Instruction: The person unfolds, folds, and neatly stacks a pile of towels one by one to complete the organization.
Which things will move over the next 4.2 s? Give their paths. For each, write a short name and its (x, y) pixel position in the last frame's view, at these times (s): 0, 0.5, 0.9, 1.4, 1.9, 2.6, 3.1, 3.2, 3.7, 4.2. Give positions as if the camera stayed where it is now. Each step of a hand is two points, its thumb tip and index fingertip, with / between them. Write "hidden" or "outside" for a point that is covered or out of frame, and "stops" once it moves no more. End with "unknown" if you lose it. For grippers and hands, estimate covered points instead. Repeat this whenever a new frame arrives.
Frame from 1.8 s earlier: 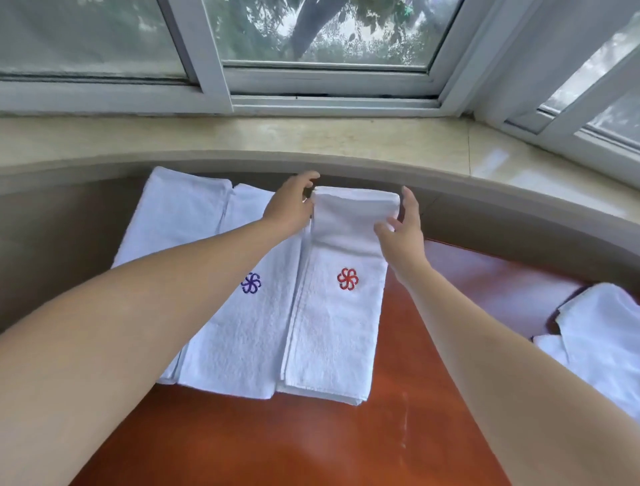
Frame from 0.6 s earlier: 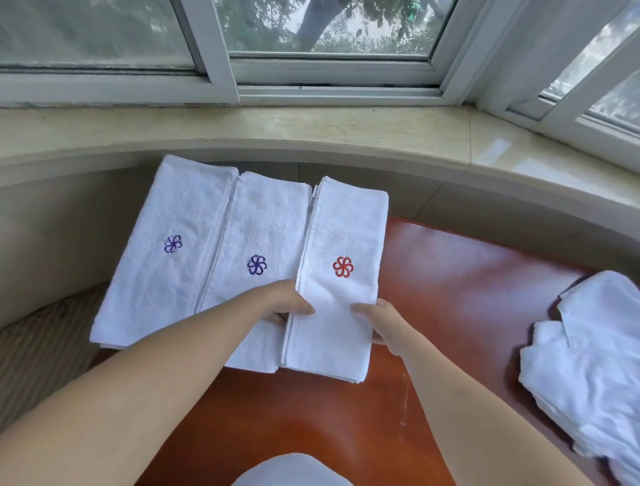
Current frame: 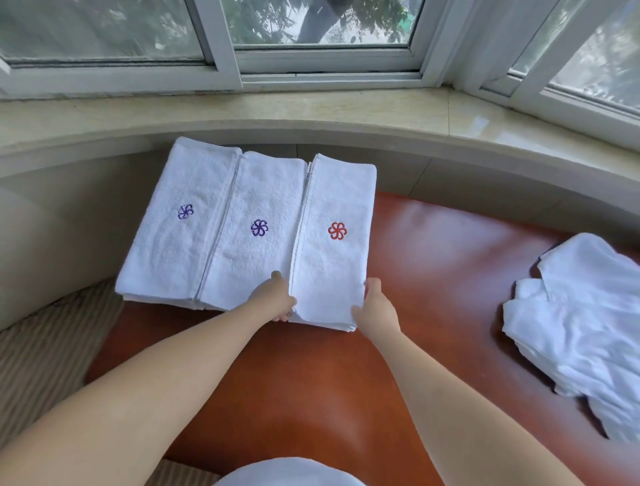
white towel with red flower: (580, 341) (580, 341) (580, 341) (580, 341) (580, 341) (576, 335) (560, 335) (566, 341) (609, 335) outside
left hand: (289, 301)/(278, 287) (309, 373)/(306, 329) (354, 383)/(348, 330) (456, 482)/(453, 416) outside/(572, 430) (617, 403)/(598, 378) (601, 391)/(594, 365) (598, 391)/(593, 378) outside outside
right hand: (360, 309)/(365, 287) (364, 373)/(361, 342) (400, 395)/(401, 348) outside/(494, 444) outside/(617, 474) outside outside/(637, 414) outside outside outside

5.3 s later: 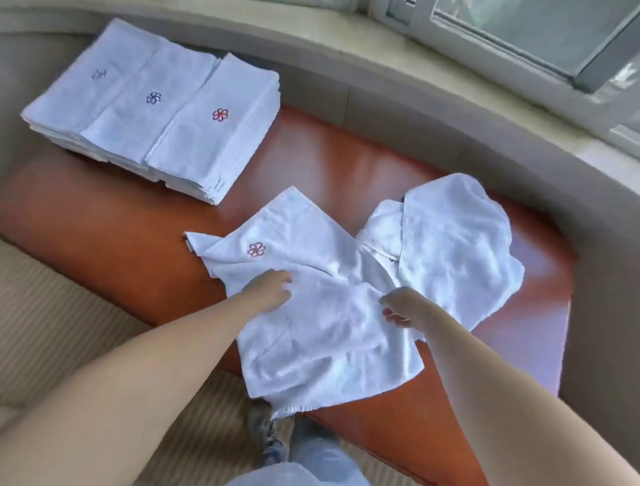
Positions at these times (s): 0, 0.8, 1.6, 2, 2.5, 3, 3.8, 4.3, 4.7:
white towel with red flower: (318, 306) (308, 308) (282, 328) (364, 231) (278, 266) (276, 260) (281, 220) (269, 248) (267, 264)
left hand: (288, 292)/(290, 281) (237, 314)/(227, 316) (299, 265)/(303, 271) (372, 177)/(378, 185) (222, 303)/(201, 293) (213, 323)/(215, 324) (136, 184)/(142, 176) (78, 149)/(87, 145) (107, 201)/(104, 201)
right hand: (386, 303)/(385, 309) (365, 268)/(361, 269) (300, 296)/(294, 294) (395, 245)/(388, 243) (323, 324)/(317, 321) (344, 273)/(345, 273) (427, 174)/(422, 175) (440, 200)/(441, 191) (443, 236)/(441, 250)

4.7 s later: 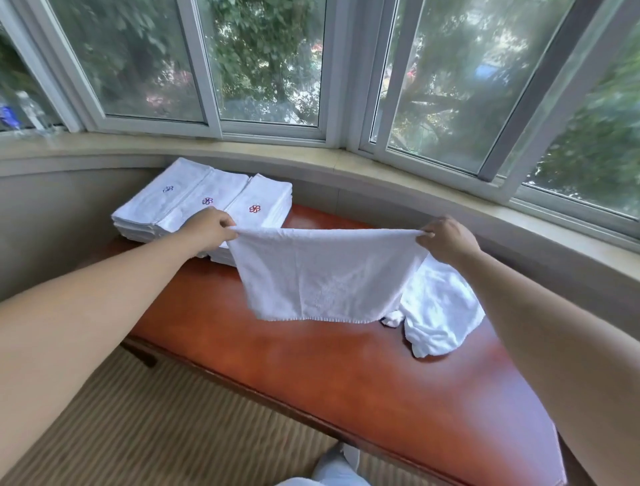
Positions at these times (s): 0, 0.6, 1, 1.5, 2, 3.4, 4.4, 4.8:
white towel with red flower: (322, 273) (333, 312) (321, 320) (319, 323) (319, 315) (317, 322) (324, 282) (322, 268)
left hand: (234, 235)/(232, 236) (253, 237)/(250, 226) (274, 342)/(263, 331) (249, 377)/(247, 379) (248, 305)/(250, 300) (251, 356)/(243, 356) (245, 248)/(243, 244) (238, 221)/(243, 220)
right hand: (423, 237)/(424, 245) (419, 249)/(419, 245) (385, 350)/(387, 347) (386, 380)/(390, 380) (390, 336)/(395, 337) (381, 385)/(379, 388) (431, 260)/(427, 261) (420, 239)/(414, 240)

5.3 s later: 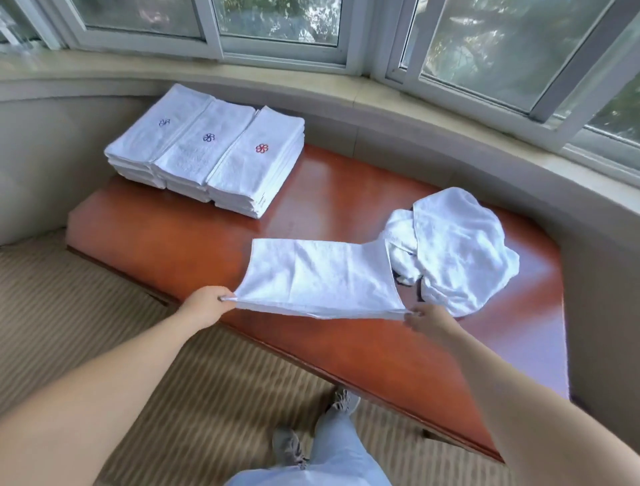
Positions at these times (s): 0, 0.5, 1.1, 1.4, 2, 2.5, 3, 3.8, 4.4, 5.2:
white towel with red flower: (320, 281) (314, 297) (318, 273) (316, 275) (312, 285) (313, 287) (325, 278) (365, 262) (272, 213) (14, 130)
left hand: (234, 303)/(235, 305) (236, 293)/(234, 303) (243, 278)/(239, 285) (245, 279)/(246, 274) (304, 311)/(306, 291) (292, 309)/(288, 286) (351, 301)/(352, 284) (374, 262)/(379, 265) (258, 190)/(262, 190) (43, 96)/(41, 88)
right hand: (409, 319)/(409, 326) (397, 304)/(400, 311) (389, 285)/(385, 289) (387, 284)/(384, 285) (320, 308)/(323, 291) (346, 309)/(353, 290) (388, 321)/(404, 325) (397, 313)/(398, 315) (313, 201)/(313, 198) (113, 99)/(113, 94)

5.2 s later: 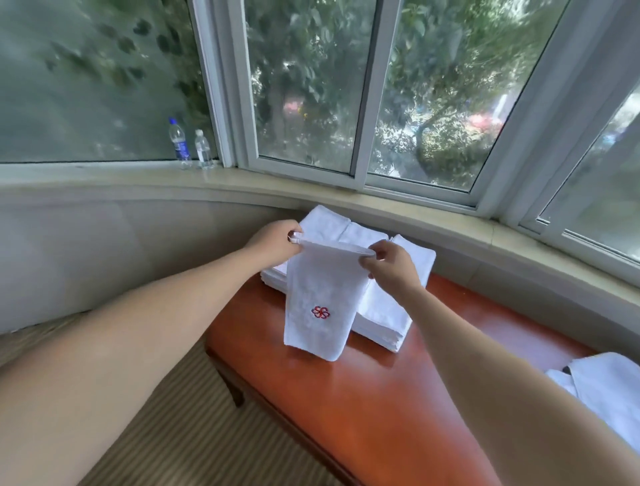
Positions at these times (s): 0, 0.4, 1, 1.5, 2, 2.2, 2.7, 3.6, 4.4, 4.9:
white towel with red flower: (321, 301) (293, 245) (300, 230) (309, 246) (310, 260) (310, 258) (311, 244) (307, 237) stops
left hand: (300, 247)/(300, 241) (275, 179)/(276, 175) (292, 161)/(294, 161) (313, 183)/(315, 183) (310, 218)/(314, 212) (303, 223)/(308, 217) (288, 263)/(300, 251) (421, 397)/(441, 379) outside/(605, 473) (607, 471)/(606, 456)
right hand: (364, 261)/(366, 257) (330, 197)/(333, 195) (333, 175)/(337, 174) (343, 194)/(346, 194) (334, 228)/(342, 222) (332, 233)/(339, 226) (301, 272)/(314, 258) (441, 430)/(464, 411) outside outside

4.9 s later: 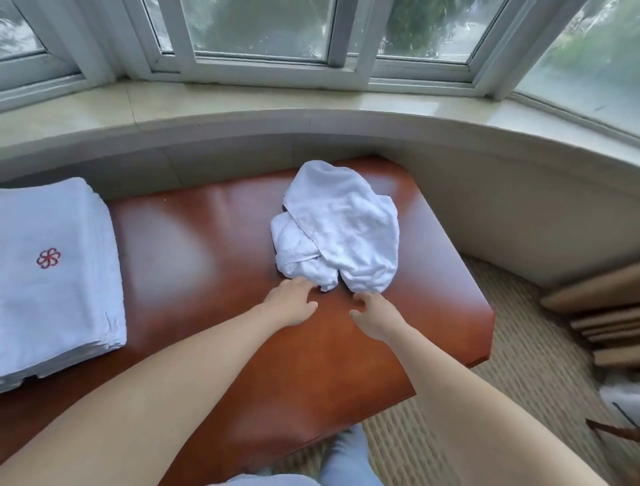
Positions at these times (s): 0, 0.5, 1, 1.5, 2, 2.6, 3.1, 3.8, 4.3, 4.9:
white towel with red flower: (347, 220) (336, 232) (330, 233) (307, 253) (294, 301) (289, 308) (294, 308) (266, 164) (262, 319) (264, 317)
white towel with purple flower: (298, 251) (298, 251) (298, 251) (298, 251) (298, 251) (298, 251) (336, 240) (332, 231) stops
left hand: (316, 304)/(315, 284) (346, 271)/(342, 270) (361, 258)/(347, 253) (308, 283)/(299, 276) (300, 357)/(292, 362) (263, 316)/(269, 320) (245, 282)/(247, 280) (223, 62)/(241, 53) (237, 417)/(221, 421) (235, 409)/(240, 409)
right hand: (352, 312)/(356, 294) (399, 250)/(400, 244) (389, 236)/(384, 231) (331, 303)/(316, 299) (332, 307)/(328, 298) (324, 292)/(320, 278) (364, 209)/(359, 210) (344, 208)/(344, 209) (344, 331)/(338, 321) (339, 342)/(341, 336)

